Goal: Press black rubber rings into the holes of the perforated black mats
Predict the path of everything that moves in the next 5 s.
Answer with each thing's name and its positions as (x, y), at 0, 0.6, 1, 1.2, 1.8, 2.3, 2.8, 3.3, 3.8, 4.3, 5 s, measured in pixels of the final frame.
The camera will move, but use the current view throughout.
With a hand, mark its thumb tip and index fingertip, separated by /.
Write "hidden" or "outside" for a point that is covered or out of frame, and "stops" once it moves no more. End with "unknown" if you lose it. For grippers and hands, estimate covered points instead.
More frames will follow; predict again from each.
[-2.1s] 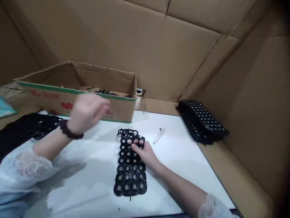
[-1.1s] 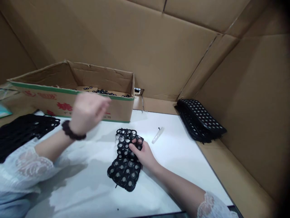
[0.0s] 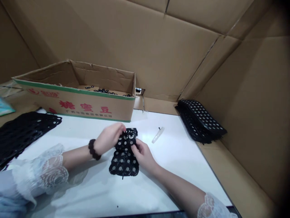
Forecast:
black perforated rubber sheet: (125, 154) (124, 156) (123, 156) (124, 156) (127, 157) (128, 158) (129, 158) (130, 160) (130, 156) (130, 157) (127, 158)
left hand: (122, 128)/(126, 131) (118, 122)/(119, 123) (124, 142)/(132, 139) (127, 142)/(133, 138) (123, 141)/(129, 137) (126, 141)/(129, 140) (127, 146)/(131, 140) (127, 142)/(132, 142) (122, 140)/(127, 134) (116, 123)/(120, 123) (129, 147)/(136, 141)
right hand: (133, 144)/(129, 146) (135, 142)/(134, 147) (133, 141)/(130, 146) (131, 143)/(129, 146) (128, 147)/(127, 146) (131, 144)/(129, 146) (131, 145)/(129, 146) (130, 147)/(127, 146) (133, 142)/(129, 142) (134, 142)/(129, 141) (132, 143)/(130, 139)

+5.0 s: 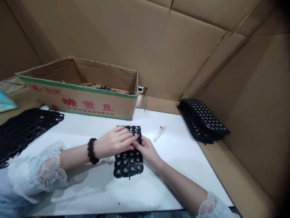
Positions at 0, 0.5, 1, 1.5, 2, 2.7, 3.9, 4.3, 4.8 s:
black perforated rubber sheet: (129, 156) (126, 155) (128, 155) (129, 159) (131, 150) (132, 151) (125, 155) (127, 149) (126, 152)
left hand: (131, 145)/(138, 139) (129, 133)/(129, 136) (123, 138)/(130, 134) (129, 140)/(127, 144) (128, 141)/(133, 137) (126, 139)/(131, 137) unknown
right hand: (134, 141)/(132, 137) (132, 146)/(127, 148) (132, 145)/(129, 147) (131, 145)/(128, 147) (134, 141)/(134, 140) (136, 141)/(138, 141) (133, 144)/(130, 143) (131, 148)/(131, 153) (131, 146)/(129, 150)

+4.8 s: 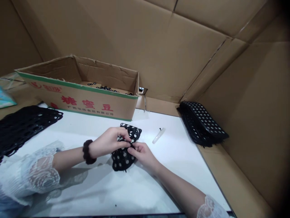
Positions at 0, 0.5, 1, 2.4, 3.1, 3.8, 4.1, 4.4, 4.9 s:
black perforated rubber sheet: (124, 153) (126, 147) (126, 151) (128, 152) (130, 148) (132, 151) (127, 145) (126, 148) (122, 148)
small black rubber ring: hidden hidden hidden hidden hidden (108, 109) (94, 80) hidden hidden
left hand: (131, 141)/(129, 141) (125, 132)/(128, 132) (125, 140)/(131, 139) (124, 134)/(127, 136) (124, 143)/(131, 138) (108, 111)/(111, 109) (95, 75)/(96, 70) (129, 137)/(132, 132) (117, 116)/(120, 120)
right hand: (130, 148)/(127, 152) (131, 146)/(128, 145) (130, 147)/(128, 144) (131, 145)/(130, 144) (130, 145)/(128, 143) (132, 147)/(132, 144) (128, 151)/(127, 141) (129, 147)/(128, 148) (129, 147)/(128, 151)

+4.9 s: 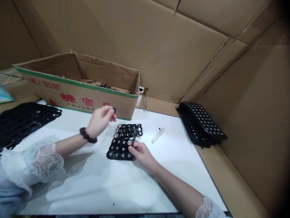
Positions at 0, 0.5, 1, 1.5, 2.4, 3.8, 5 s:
black perforated rubber sheet: (122, 147) (127, 146) (131, 142) (129, 144) (132, 143) (131, 138) (128, 139)
left hand: (118, 115)/(120, 118) (127, 139)/(129, 141) (124, 133)/(128, 131) (128, 141)/(130, 141) (114, 118)/(117, 123) (130, 143)/(133, 136) (127, 140)/(127, 139)
right hand: (129, 146)/(128, 150) (131, 143)/(131, 146) (132, 142)/(134, 141) (130, 144)/(133, 140) (135, 141)/(138, 141) (130, 144)/(132, 135) (131, 141)/(132, 141)

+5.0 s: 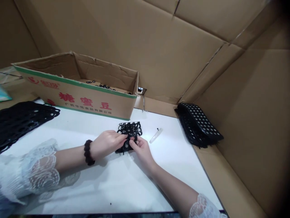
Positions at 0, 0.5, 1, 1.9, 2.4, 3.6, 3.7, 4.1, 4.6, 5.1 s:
black perforated rubber sheet: (127, 139) (128, 140) (130, 137) (130, 137) (130, 134) (128, 136) (130, 134) (132, 138) (136, 137) (134, 139)
small black rubber ring: hidden hidden hidden hidden hidden (85, 58) (94, 62) hidden hidden hidden
left hand: (125, 140)/(126, 139) (94, 84)/(92, 81) (127, 143)/(127, 138) (118, 113)/(119, 104) (119, 118)/(122, 119) (87, 62)/(90, 60) (94, 60)/(94, 57) (126, 147)/(131, 139) (126, 142)/(132, 139) (102, 88)/(106, 88)
right hand: (130, 141)/(131, 141) (133, 139)/(134, 141) (129, 143)/(135, 141) (131, 141)/(131, 138) (132, 141)/(131, 137) (128, 143)/(128, 143) (130, 141)/(128, 141) (129, 142)/(130, 143) (130, 141)/(130, 142) (127, 146)/(131, 143)

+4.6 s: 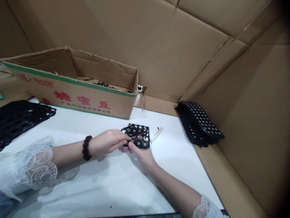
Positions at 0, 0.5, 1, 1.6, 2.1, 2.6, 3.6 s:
black perforated rubber sheet: (137, 137) (135, 140) (134, 144) (132, 138) (132, 136) (130, 138) (127, 139)
left hand: (126, 143)/(132, 140) (99, 84)/(104, 84) (129, 145)/(137, 141) (129, 147)/(130, 144) (128, 147)/(131, 142) (130, 147)/(131, 144) (95, 68)/(94, 65)
right hand: (131, 142)/(131, 143) (127, 147)/(132, 144) (128, 147)/(127, 150) (130, 145)/(127, 144) (131, 142)/(128, 146) (128, 146)/(128, 146) (128, 149)/(128, 150)

